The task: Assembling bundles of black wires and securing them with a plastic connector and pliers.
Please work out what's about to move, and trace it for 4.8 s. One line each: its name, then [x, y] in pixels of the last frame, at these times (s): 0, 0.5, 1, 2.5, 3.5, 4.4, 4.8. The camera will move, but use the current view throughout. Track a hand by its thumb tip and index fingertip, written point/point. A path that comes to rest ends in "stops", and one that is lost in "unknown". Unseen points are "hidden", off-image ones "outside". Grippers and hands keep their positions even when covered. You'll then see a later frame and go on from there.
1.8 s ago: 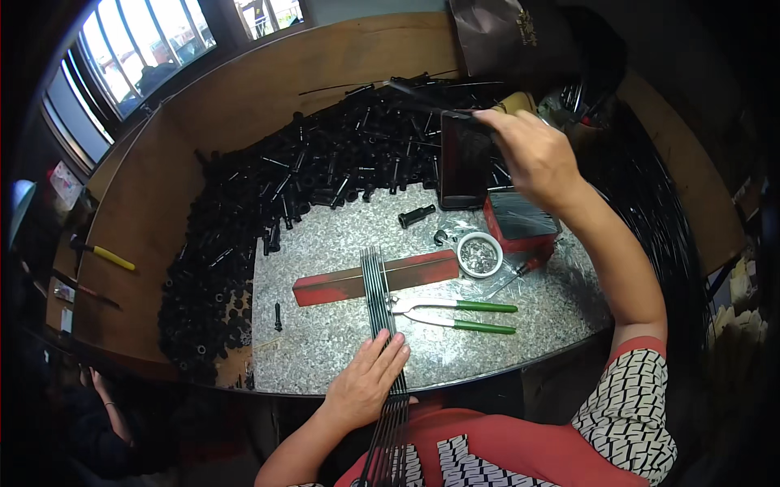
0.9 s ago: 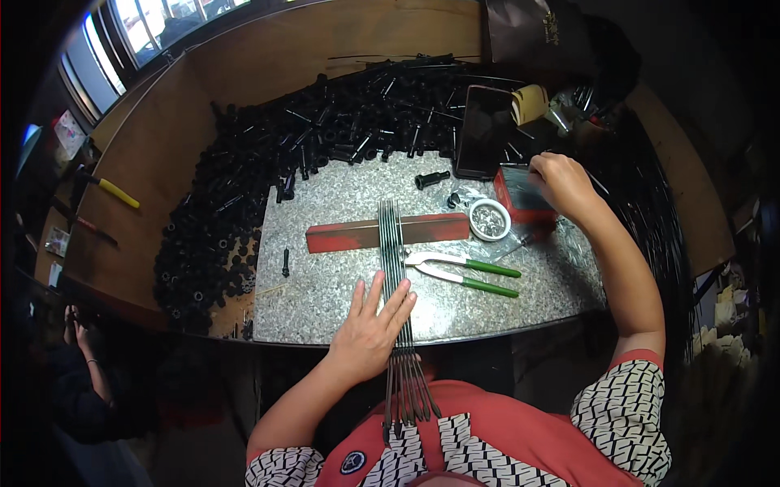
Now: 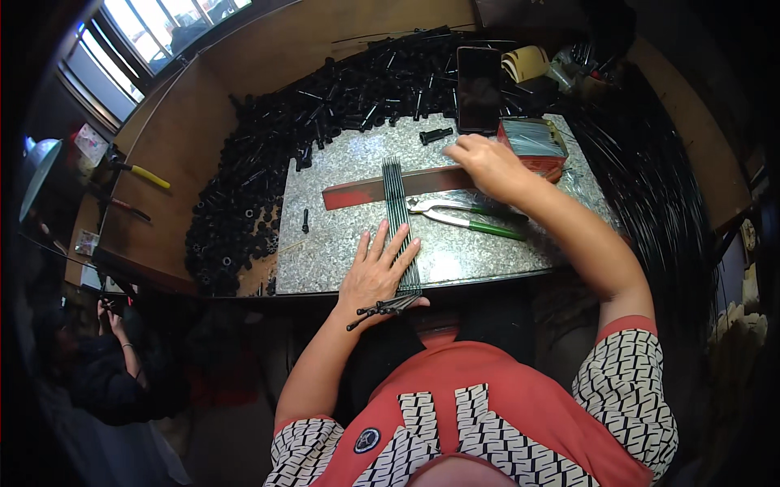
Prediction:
right hand: [467, 161]/[451, 150] [433, 167]/[423, 159] [428, 167]/[416, 160] [430, 164]/[419, 163] [419, 166]/[407, 160] [417, 163]/[406, 156] [420, 164]/[399, 156]

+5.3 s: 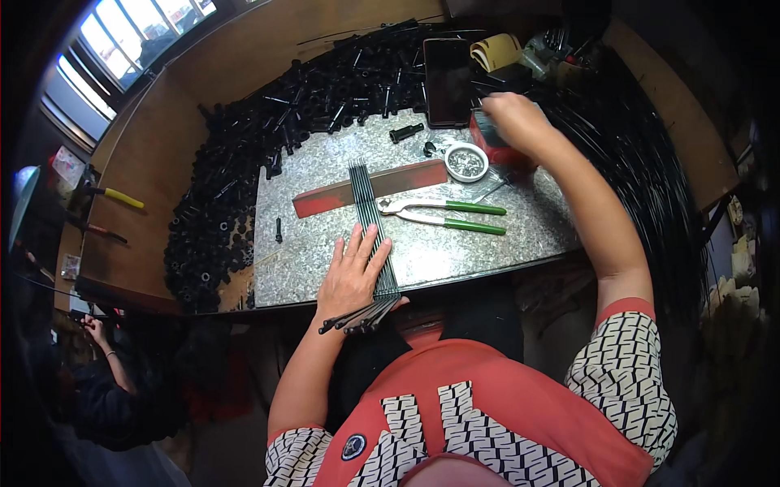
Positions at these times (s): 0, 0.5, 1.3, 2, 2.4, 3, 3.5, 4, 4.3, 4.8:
thin silver tie wire: hidden hidden hidden [376, 164] [375, 163] [373, 163] [372, 162] [366, 164] [366, 164] [360, 165]
right hand: [495, 119]/[490, 118] [520, 122]/[519, 118] [496, 122]/[495, 119] [403, 161]/[393, 156] unknown

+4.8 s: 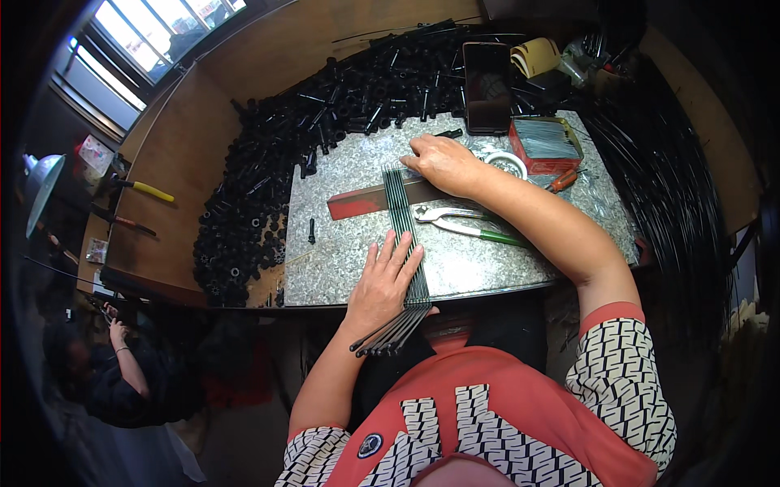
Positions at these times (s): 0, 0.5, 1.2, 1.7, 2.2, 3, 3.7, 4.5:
bundle of black wire ribs: hidden [411, 257] [407, 256] [381, 274] [394, 292] [401, 300] [404, 292] [407, 301]
thin silver tie wire: hidden hidden hidden hidden [421, 253] [426, 261] [438, 270] [416, 291]
right hand: [420, 167]/[409, 161] [426, 168]/[404, 160] [555, 142]/[559, 141] [542, 145]/[540, 139] [491, 252]/[451, 240] [489, 265]/[453, 253] [502, 261]/[480, 254] [493, 283]/[451, 268]

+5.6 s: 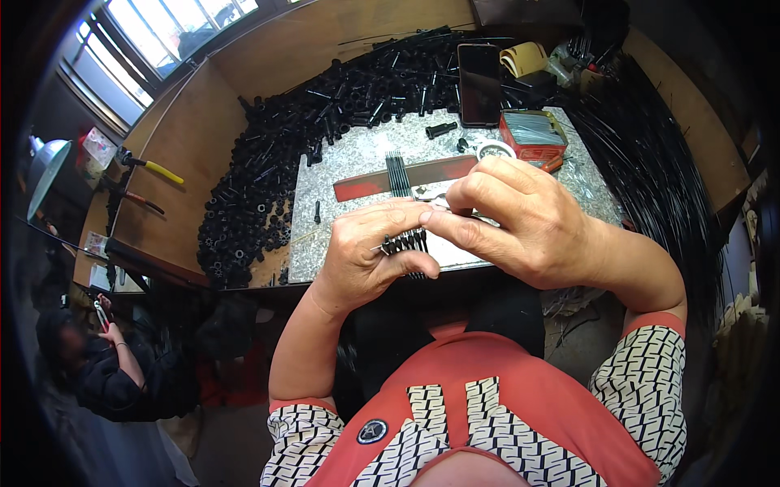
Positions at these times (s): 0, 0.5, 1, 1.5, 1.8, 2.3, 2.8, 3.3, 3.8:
bundle of black wire ribs: [408, 243] [414, 245] [413, 241] [413, 253] [406, 242] [418, 221] [388, 238] [513, 183] [451, 243]
left hand: [441, 278]/[434, 215] [413, 255]/[413, 221] [430, 259]/[430, 224] [435, 300]/[435, 244] [435, 272]/[430, 217] [446, 206]/[428, 207] [354, 219]/[370, 220] [436, 290]/[448, 318] [373, 258]/[386, 224]
right hand: [468, 239]/[428, 211] [474, 227]/[438, 202] [443, 240]/[413, 198] [419, 248]/[405, 234] [437, 127]/[426, 103] unknown

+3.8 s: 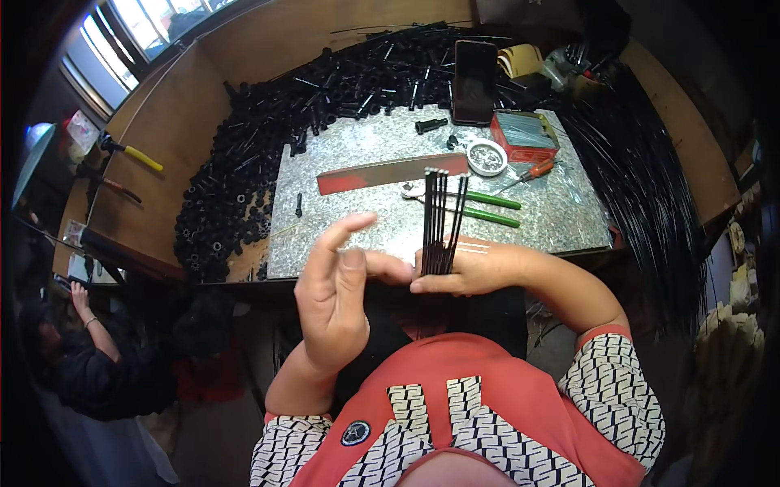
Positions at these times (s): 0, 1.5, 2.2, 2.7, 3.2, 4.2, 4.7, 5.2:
bundle of black wire ribs: [439, 243] [427, 267] [430, 260] [427, 262] [428, 262] [428, 270] [421, 266] [423, 273]
long black plastic sleeve connector: hidden hidden hidden hidden hidden hidden [331, 209] [368, 222]
black plastic notched connector: hidden hidden hidden hidden hidden hidden [349, 183] [389, 199]
left hand: [363, 259]/[377, 223] [267, 181]/[251, 173] [275, 173]/[274, 152] [271, 177]/[279, 158] [276, 176]/[275, 163] [279, 182]/[271, 176] [346, 181]/[348, 169] [386, 195]/[383, 182]
right hand: [418, 289]/[425, 284] [416, 259]/[417, 266] [419, 258]/[420, 266] [416, 258]/[417, 265] [416, 259]/[417, 264] [417, 259]/[420, 265] [411, 256]/[412, 265] [409, 263]/[412, 268]

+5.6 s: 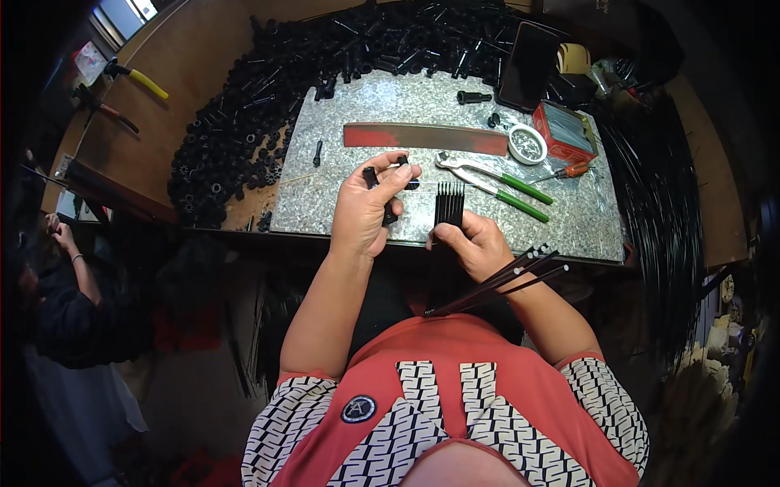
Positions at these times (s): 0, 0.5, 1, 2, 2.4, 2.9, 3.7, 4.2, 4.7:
long black plastic sleeve connector: [379, 196] [382, 196] [374, 193] [378, 194] [379, 195] [382, 199] [378, 207] [379, 210] [389, 224]
black plastic notched connector: [407, 172] [406, 173] [405, 172] [408, 173] [412, 177] [416, 180] [416, 184] stops
thin silver tie wire: [433, 184] [427, 184] [423, 183] [423, 182] [424, 184] [420, 185] [416, 197] stops
left hand: [407, 167]/[404, 155] [411, 171]/[407, 154] [398, 166]/[400, 151] [401, 167]/[403, 151] [405, 171]/[410, 155] [410, 177]/[415, 159] [414, 201]/[412, 181] [413, 201]/[418, 183] [418, 203]/[425, 189]
right hand: [436, 228]/[435, 240] [431, 230]/[429, 241] [430, 227]/[426, 241] [425, 226]/[426, 238] [426, 228]/[427, 240] [426, 230]/[427, 242] [423, 236]/[426, 240] stops

